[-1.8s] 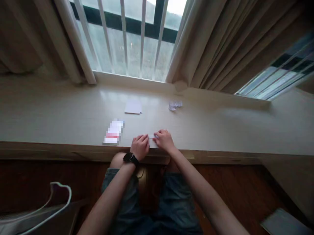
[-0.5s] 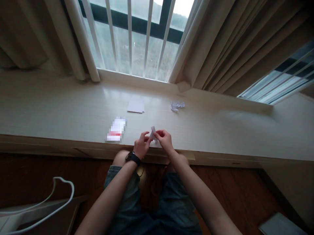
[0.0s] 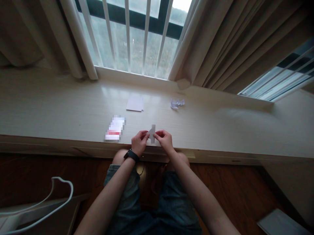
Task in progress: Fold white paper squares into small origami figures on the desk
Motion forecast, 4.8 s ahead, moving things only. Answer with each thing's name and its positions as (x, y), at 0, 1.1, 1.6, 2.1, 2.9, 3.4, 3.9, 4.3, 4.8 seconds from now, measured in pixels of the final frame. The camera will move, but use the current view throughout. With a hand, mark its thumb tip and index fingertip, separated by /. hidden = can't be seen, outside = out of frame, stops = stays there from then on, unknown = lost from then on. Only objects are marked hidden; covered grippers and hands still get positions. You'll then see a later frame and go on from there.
left hand: (150, 135)/(149, 132) (150, 134)/(149, 133) (150, 135)/(149, 134) (151, 135)/(149, 134) (153, 131)/(153, 133) (154, 126)/(154, 129) (155, 134)/(155, 129) (155, 136)/(151, 130) (153, 135)/(152, 128)
right hand: (154, 134)/(155, 134) (155, 134)/(156, 134) (155, 134)/(156, 134) (156, 134)/(157, 134) (157, 132)/(155, 136) (158, 126)/(156, 128) (159, 135)/(153, 132) (158, 136)/(157, 128) (156, 135)/(154, 136)

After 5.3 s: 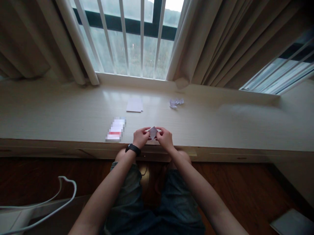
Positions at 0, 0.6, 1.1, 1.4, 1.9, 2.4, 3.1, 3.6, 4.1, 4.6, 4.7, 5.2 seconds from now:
small folded white origami paper: (153, 133) (153, 133) (151, 134) (151, 136) (150, 135) (151, 137) (150, 140) (151, 139) (150, 136) (150, 133) stops
left hand: (152, 132)/(152, 128) (150, 131)/(151, 131) (150, 132)/(149, 132) (151, 133)/(149, 134) (150, 132)/(149, 130) (150, 138)/(151, 135) (149, 140)/(148, 138) (148, 139)/(147, 137) (146, 139)/(145, 137) (151, 138)/(149, 140) stops
right hand: (156, 132)/(155, 128) (158, 133)/(156, 132) (154, 133)/(155, 132) (154, 133)/(154, 134) (153, 134)/(153, 129) (154, 136)/(153, 135) (153, 140)/(151, 137) (149, 141)/(151, 138) (152, 139)/(150, 138) (153, 135)/(151, 134) (153, 135)/(152, 135) (151, 136)/(152, 134)

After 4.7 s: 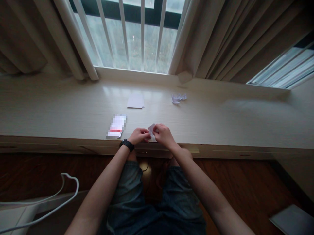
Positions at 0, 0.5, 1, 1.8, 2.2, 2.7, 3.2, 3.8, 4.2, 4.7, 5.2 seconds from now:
left hand: (152, 135)/(151, 137) (151, 136)/(150, 137) (152, 134)/(149, 130) (152, 134)/(149, 132) (151, 133)/(149, 130) (152, 134)/(151, 132) (150, 132)/(150, 131) (151, 132)/(151, 132) (151, 131)/(151, 128) (153, 134)/(150, 129) (152, 134)/(151, 132)

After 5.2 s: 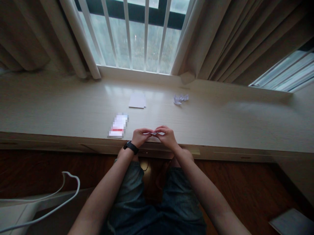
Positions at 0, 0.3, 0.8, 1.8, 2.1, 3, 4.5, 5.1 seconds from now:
right hand: (154, 134)/(153, 133) (153, 134)/(153, 132) (153, 132)/(155, 134) (155, 129)/(155, 126) (152, 132)/(153, 129) (154, 132)/(155, 126) (157, 133)/(155, 128) (159, 137)/(155, 135)

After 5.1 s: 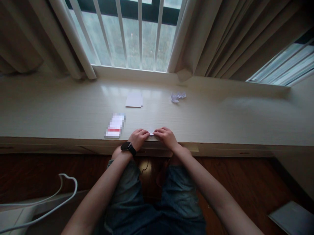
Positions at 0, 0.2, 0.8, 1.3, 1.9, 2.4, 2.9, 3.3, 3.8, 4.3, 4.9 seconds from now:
left hand: (148, 137)/(151, 136) (147, 137)/(151, 136) (147, 132)/(147, 131) (148, 132)/(148, 132) (148, 132)/(148, 131) (147, 132)/(148, 132) (147, 131)/(148, 131) (147, 131)/(148, 130) (149, 138)/(152, 132) (149, 140)/(152, 132) (143, 143)/(148, 136)
right hand: (157, 136)/(152, 134) (157, 135)/(152, 134) (155, 132)/(154, 131) (153, 132)/(152, 130) (152, 131)/(154, 132) (152, 131)/(154, 132) (152, 130)/(154, 132) (151, 129)/(154, 131) (152, 129)/(154, 129) (153, 130)/(154, 131) (156, 130)/(155, 129)

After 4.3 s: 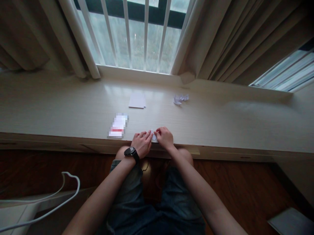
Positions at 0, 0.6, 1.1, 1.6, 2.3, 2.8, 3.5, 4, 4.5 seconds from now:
small folded white origami paper: (154, 137) (153, 136) (151, 137) (151, 136) (151, 139) (153, 138) (157, 127) stops
left hand: (152, 141)/(155, 134) (146, 144)/(151, 137) (145, 143)/(150, 137) (142, 144)/(149, 138) (147, 142)/(151, 139) (149, 141)/(151, 140) (157, 129)/(154, 131) stops
right hand: (156, 131)/(157, 132) (159, 131)/(158, 131) (155, 132)/(158, 132) (156, 133)/(154, 130) (157, 144)/(152, 137) (157, 142)/(154, 138) (158, 128)/(159, 130) stops

